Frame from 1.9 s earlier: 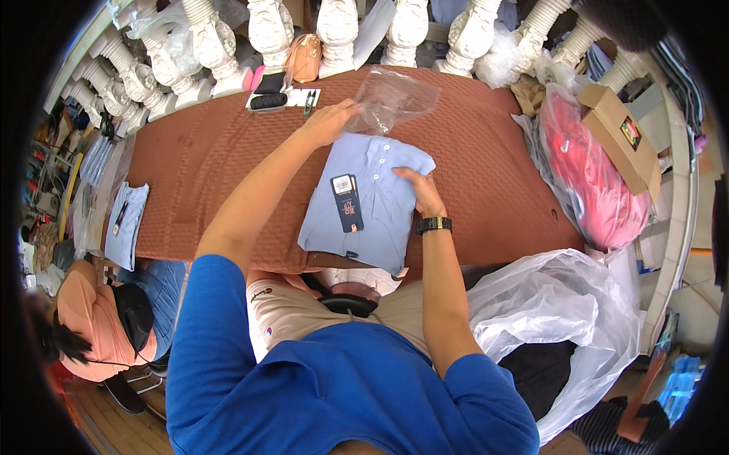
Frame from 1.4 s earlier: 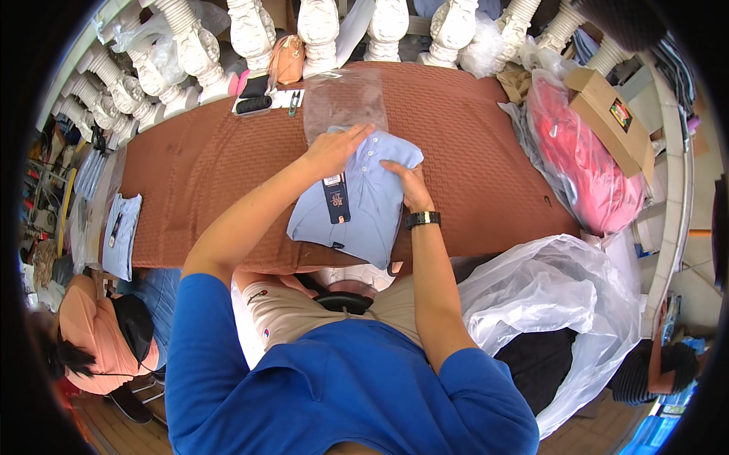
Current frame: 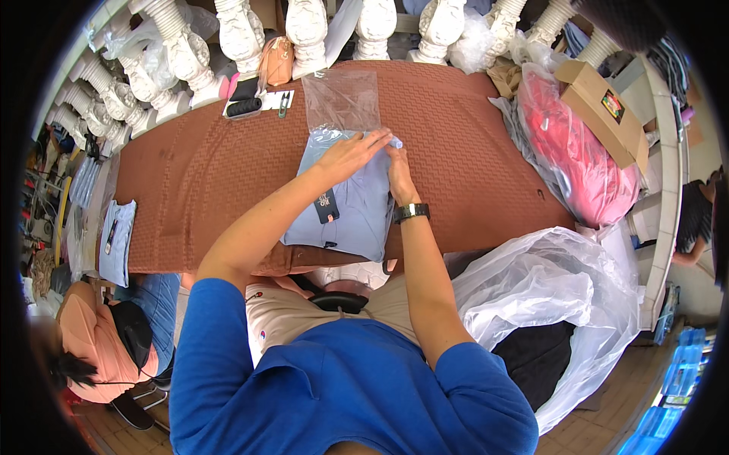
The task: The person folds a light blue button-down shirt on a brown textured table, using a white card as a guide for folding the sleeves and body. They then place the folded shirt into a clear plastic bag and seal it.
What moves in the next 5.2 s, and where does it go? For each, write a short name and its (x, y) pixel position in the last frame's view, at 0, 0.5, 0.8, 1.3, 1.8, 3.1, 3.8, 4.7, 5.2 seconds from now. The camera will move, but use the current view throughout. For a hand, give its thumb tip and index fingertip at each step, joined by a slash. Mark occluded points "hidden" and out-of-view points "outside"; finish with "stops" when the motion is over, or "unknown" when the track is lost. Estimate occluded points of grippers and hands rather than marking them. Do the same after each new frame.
light blue button shirt: (344, 198) (343, 196) (343, 194) (342, 194) (339, 191) (334, 188) (334, 188) (338, 191) (341, 196)
clear plastic shirt bag: (342, 105) (344, 104) (344, 106) (346, 106) (343, 105) (333, 106) (351, 106) (376, 97) (374, 70)
left hand: (365, 153)/(389, 133) (369, 153)/(392, 138) (374, 155)/(392, 141) (376, 158)/(395, 146) (371, 159)/(390, 148) (368, 152)/(378, 142) (300, 153)/(288, 145) (313, 191)/(306, 186) (296, 166)/(276, 144)
right hand: (386, 147)/(385, 140) (385, 147)/(388, 137) (388, 147)/(389, 139) (387, 153)/(386, 144) (381, 157)/(382, 145) (373, 166)/(382, 152) (373, 165)/(391, 162) (398, 113)/(401, 112) (397, 9)/(402, 12)

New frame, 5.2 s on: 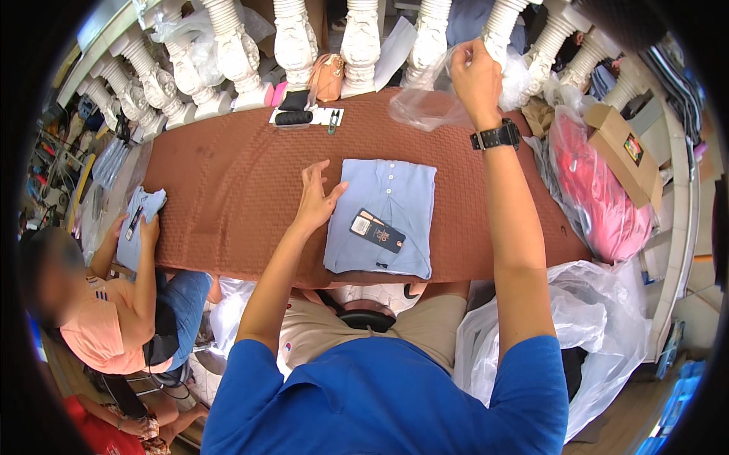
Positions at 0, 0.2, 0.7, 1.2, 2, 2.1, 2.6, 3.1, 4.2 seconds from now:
light blue button shirt: (382, 217) (382, 217) (382, 217) (382, 217) (382, 217) (382, 217) (382, 217) (384, 217) (372, 176)
clear plastic shirt bag: (433, 102) (422, 70) (471, 120) (463, 138) (443, 127) (440, 128) (431, 131) stops
left hand: (346, 183)/(328, 159) (339, 186)/(323, 169) (314, 221)/(308, 207) (351, 177)/(341, 157) (383, 121)/(380, 103) (381, 119)/(377, 101) (373, 131)/(361, 109) (344, 257)/(331, 227) (280, 114)/(273, 113)
right hand: (463, 49)/(466, 52) (474, 43)/(475, 45) (534, 137)/(529, 141) (522, 148)/(516, 143) (501, 146)/(506, 147) (503, 145)/(506, 144) (496, 161)/(504, 159) (415, 251)/(426, 252) (477, 200)/(470, 192)

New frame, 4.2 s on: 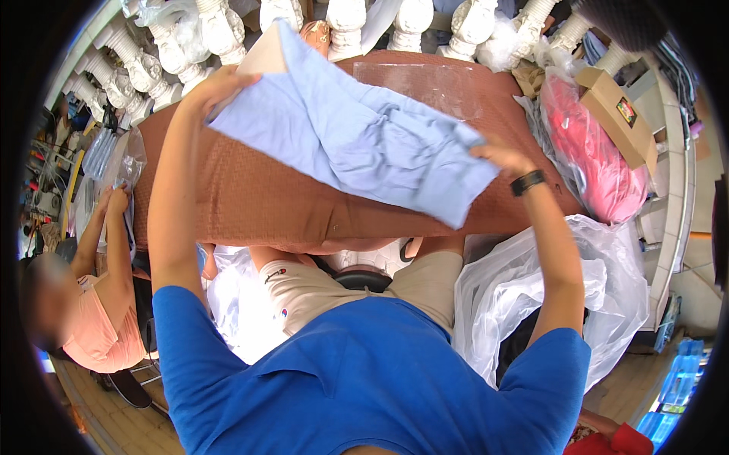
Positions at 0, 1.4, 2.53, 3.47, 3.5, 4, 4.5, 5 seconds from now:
light blue button shirt: (359, 131) (376, 169) (374, 170) (357, 175) stops
cream folding card: (264, 53) (313, 158) (313, 158) (287, 170) (288, 170) (287, 174) (279, 170) (279, 170)
left hand: (264, 76)/(257, 78) (350, 63)/(345, 69) (319, 175)/(314, 163) (257, 230)/(254, 230) (257, 230)/(254, 229) (257, 231)/(253, 230) (261, 234)/(254, 226) (263, 233)/(258, 225)
right hand: (467, 152)/(460, 145) (439, 136)/(450, 130) (426, 175)/(420, 162) (325, 153)/(323, 150) (326, 153)/(324, 150) (326, 157)/(324, 152) (321, 173)/(323, 159) (326, 167)/(329, 161)

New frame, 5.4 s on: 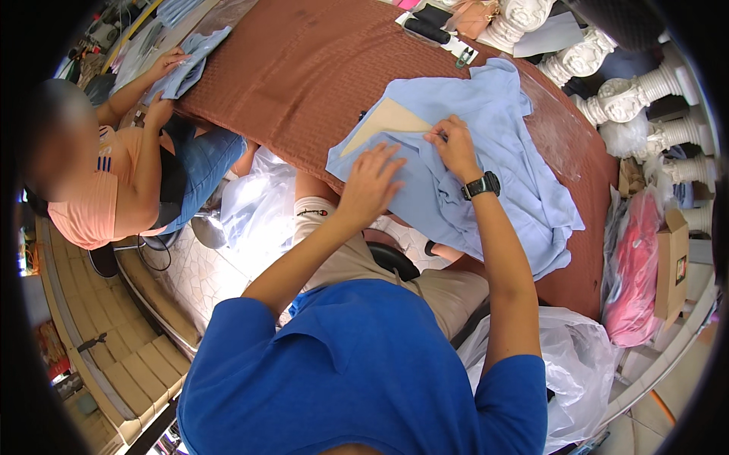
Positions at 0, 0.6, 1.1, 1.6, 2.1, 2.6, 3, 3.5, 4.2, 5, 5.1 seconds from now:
light blue button shirt: (453, 171) (456, 165) (470, 161) (466, 161) (458, 164) (455, 163) (454, 165) (461, 168) (448, 182) (459, 193) (452, 194)
left hand: (396, 182)/(400, 160) (429, 164)/(430, 133) (426, 164)/(427, 135) (422, 163)/(424, 135) (428, 165)/(428, 138) (419, 131)/(418, 112) (400, 88)/(400, 82) (392, 88)/(390, 82) (368, 83)/(376, 82) (380, 94)/(386, 80) (388, 111)/(402, 92)
right hand: (428, 137)/(436, 135) (431, 131)/(435, 131) (460, 168)/(466, 155) (478, 99)/(480, 80) (480, 90)/(474, 80) (430, 99)/(433, 78) (473, 111)/(475, 90) (541, 103)/(535, 94) (466, 222)/(467, 200) (559, 225)/(558, 212) (563, 231)/(562, 217)

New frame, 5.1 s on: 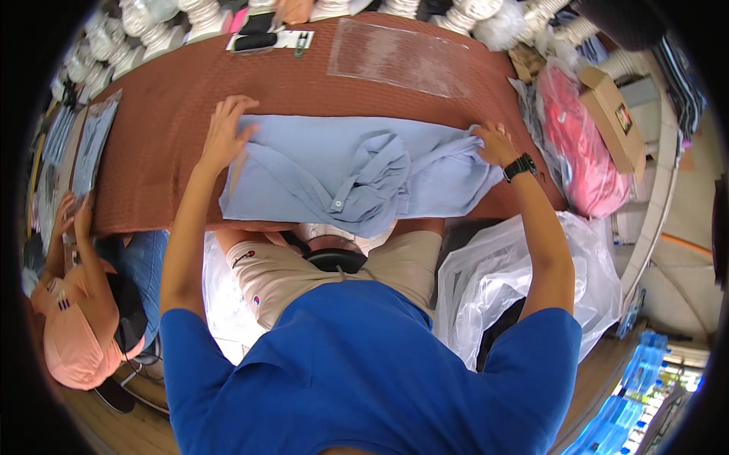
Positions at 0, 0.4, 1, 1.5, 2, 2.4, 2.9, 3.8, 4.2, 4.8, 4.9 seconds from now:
light blue button shirt: (359, 171) (365, 172) (371, 173) (382, 178) (387, 176) (381, 177) (376, 176) (378, 174) (370, 176) (349, 172) (351, 173)
left hand: (255, 134)/(258, 111) (278, 173)/(287, 156) (328, 184)/(327, 149) (329, 183)/(330, 152) (328, 197)/(337, 191) (326, 214)/(337, 202) (261, 135)/(260, 125) (412, 208)/(421, 190) (284, 129)/(281, 111) (237, 121)/(237, 115) (234, 123)/(235, 121)
right hand: (483, 148)/(476, 135) (501, 154)/(503, 145) (503, 154)/(498, 143) (522, 165)/(517, 153) (518, 202)/(511, 192) (496, 198)/(499, 195) (505, 147)/(511, 150) (505, 185)/(501, 179) (485, 158)/(503, 142) (368, 155)/(362, 129) (360, 155)/(357, 130)

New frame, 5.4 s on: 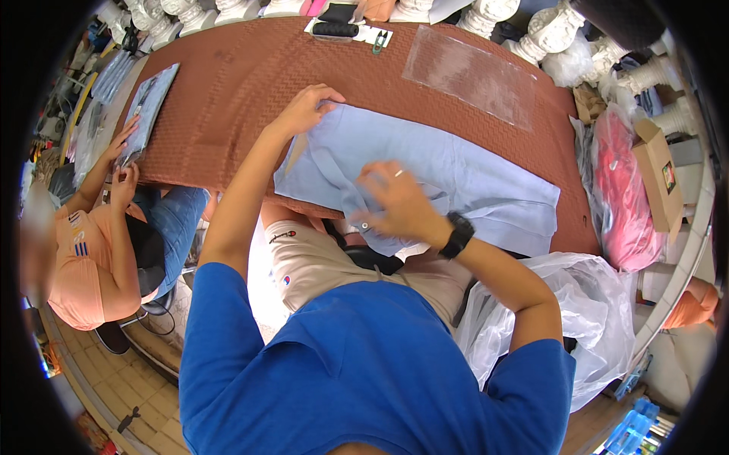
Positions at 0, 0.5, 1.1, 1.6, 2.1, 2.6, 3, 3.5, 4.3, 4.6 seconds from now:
left hand: (327, 103)/(338, 97) (304, 108)/(316, 103) (307, 102)/(306, 93) (279, 161)/(280, 153) (292, 149)/(287, 150) (300, 145)/(293, 147) (300, 145)/(290, 146) (315, 104)/(314, 94) (291, 175)/(281, 168) (308, 164)/(308, 155)
right hand: (368, 210)/(369, 181) (366, 245)/(358, 228) (466, 166)/(475, 143) (341, 213)/(342, 176) (419, 193)/(432, 160) unknown

